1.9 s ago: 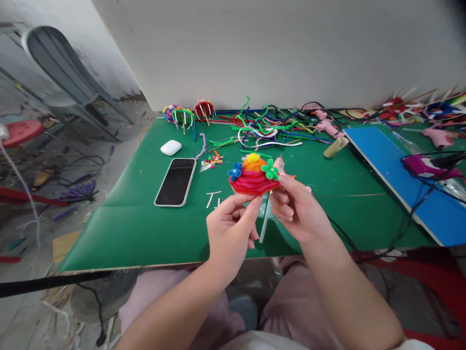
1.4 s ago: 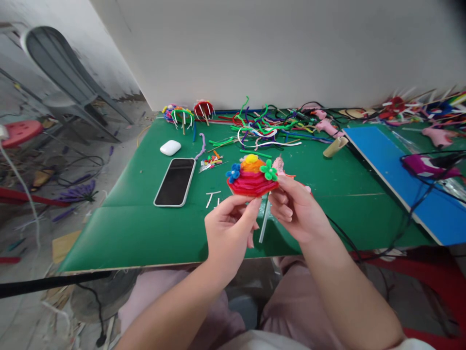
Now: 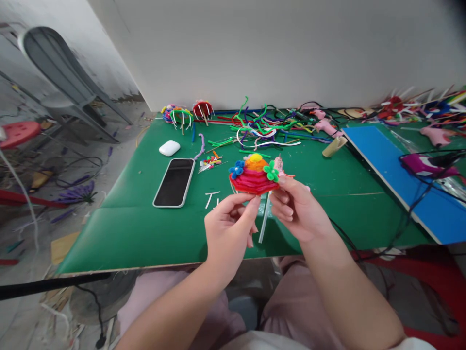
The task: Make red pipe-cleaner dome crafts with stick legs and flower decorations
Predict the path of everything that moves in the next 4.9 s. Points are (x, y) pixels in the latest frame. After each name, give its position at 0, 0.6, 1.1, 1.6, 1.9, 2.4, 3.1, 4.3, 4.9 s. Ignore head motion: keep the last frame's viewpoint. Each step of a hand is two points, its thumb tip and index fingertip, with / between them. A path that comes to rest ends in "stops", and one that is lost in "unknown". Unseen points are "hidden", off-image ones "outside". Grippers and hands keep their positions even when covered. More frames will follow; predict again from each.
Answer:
red pipe-cleaner dome with flowers: (254, 178) (254, 179) (258, 174) (264, 169) (265, 169) (257, 172) (250, 181) (222, 170) (222, 170)
pink hot glue gun: (280, 167) (280, 167) (280, 167) (280, 167) (280, 167) (280, 167) (280, 167) (279, 178) (287, 181)
left hand: (258, 199)/(256, 202) (259, 199)/(257, 202) (269, 203)/(266, 205) (272, 203)/(270, 204) (263, 213)/(266, 217) (236, 194)/(244, 183) (233, 196)/(239, 190) (208, 172)/(200, 179) (207, 174)/(202, 178)
right hand: (276, 177)/(285, 193) (276, 178)/(288, 194) (283, 174)/(292, 190) (287, 169)/(293, 185) (287, 170)/(293, 184) (276, 175)/(282, 192) (264, 183)/(270, 200) (284, 185)/(286, 177) (281, 200)/(284, 182)

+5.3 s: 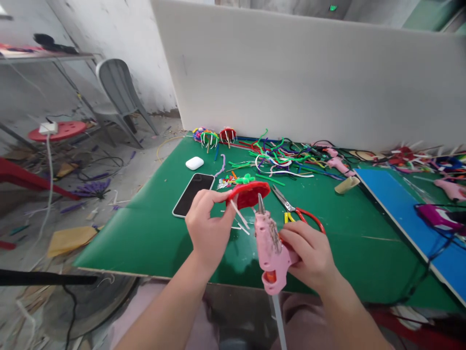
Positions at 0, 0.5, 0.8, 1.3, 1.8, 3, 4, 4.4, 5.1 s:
red pipe-cleaner dome with flowers: (249, 193) (254, 199) (257, 201) (258, 202) (257, 201) (258, 201) (231, 187) (218, 181) (209, 176)
pink hot glue gun: (271, 249) (272, 256) (272, 257) (272, 257) (272, 256) (276, 257) (297, 216) (294, 212) (298, 213)
left hand: (232, 198)/(230, 198) (235, 202)/(234, 203) (235, 204)/(236, 205) (235, 205)/(236, 204) (235, 205)/(237, 205) (237, 205)/(237, 204) (218, 186)/(213, 187) (207, 179)/(200, 181) (199, 176)/(189, 179)
right hand: (280, 245)/(274, 236) (279, 247)/(275, 244) (280, 247)/(276, 243) (279, 247)/(277, 243) (280, 246)/(278, 245) (283, 246)/(280, 247) (302, 223)/(298, 214) (297, 221)/(298, 211) unknown

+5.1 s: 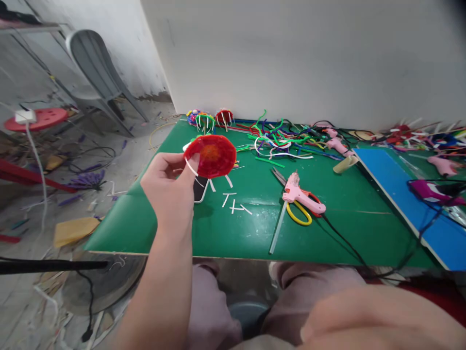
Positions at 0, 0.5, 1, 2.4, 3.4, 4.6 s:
red pipe-cleaner dome with flowers: (210, 157) (218, 157) (219, 155) (226, 165) (209, 153) (214, 154)
short white stick: (246, 209) (246, 209) (246, 209) hidden (219, 162) (220, 159)
left hand: (201, 156)/(190, 160) (207, 158)/(199, 158) (206, 156)/(201, 158) (215, 165)/(212, 166) (193, 168)/(192, 165) (198, 167)/(198, 167)

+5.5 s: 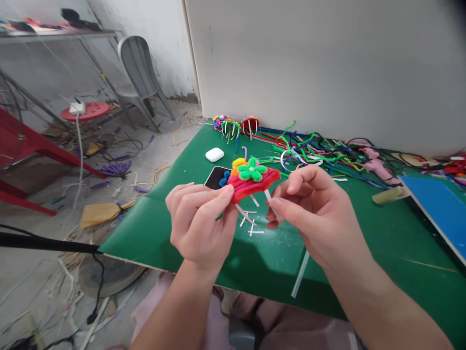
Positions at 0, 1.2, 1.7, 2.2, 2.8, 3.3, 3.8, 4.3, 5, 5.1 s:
left hand: (228, 192)/(238, 195) (233, 191)/(241, 194) (232, 191)/(240, 193) (232, 191)/(240, 193) (233, 191)/(241, 192) (234, 192)/(242, 193) (234, 193)/(244, 194) (234, 193)/(244, 196) stops

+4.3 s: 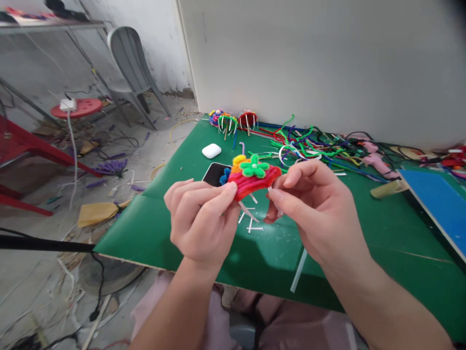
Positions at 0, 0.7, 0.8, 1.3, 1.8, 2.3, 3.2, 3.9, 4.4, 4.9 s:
red pipe-cleaner dome with flowers: (253, 177) (254, 177) (254, 177) (255, 176) (256, 176) (255, 176) (242, 171) (281, 195) (283, 188) (285, 175)
left hand: (230, 189)/(240, 193) (233, 190)/(243, 192) (234, 190)/(244, 192) (236, 189)/(245, 192) (236, 190)/(245, 191) (234, 191)/(243, 190) (218, 183)/(227, 183) (260, 199)/(271, 207) (261, 195)/(274, 189) (281, 204)/(279, 195)
right hand: (271, 192)/(288, 188) (273, 190)/(291, 188) (274, 190)/(292, 189) (274, 189)/(292, 188) (275, 189)/(293, 192) (275, 191)/(291, 189) (264, 204)/(277, 198) (308, 188)/(313, 210) (306, 188)/(317, 209) (307, 182)/(314, 201)

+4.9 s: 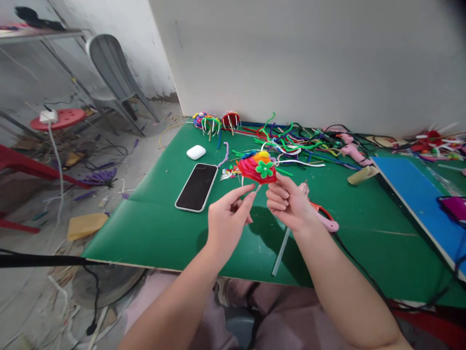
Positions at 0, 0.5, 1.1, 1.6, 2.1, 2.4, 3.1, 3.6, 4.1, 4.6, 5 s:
right hand: (276, 172)/(286, 190) (270, 176)/(280, 191) (269, 176)/(278, 190) (267, 176)/(278, 190) (267, 176)/(278, 190) (268, 176)/(278, 190) (268, 176)/(278, 190) (273, 173)/(281, 188) (277, 171)/(286, 187) (280, 169)/(288, 187) (269, 176)/(277, 189)

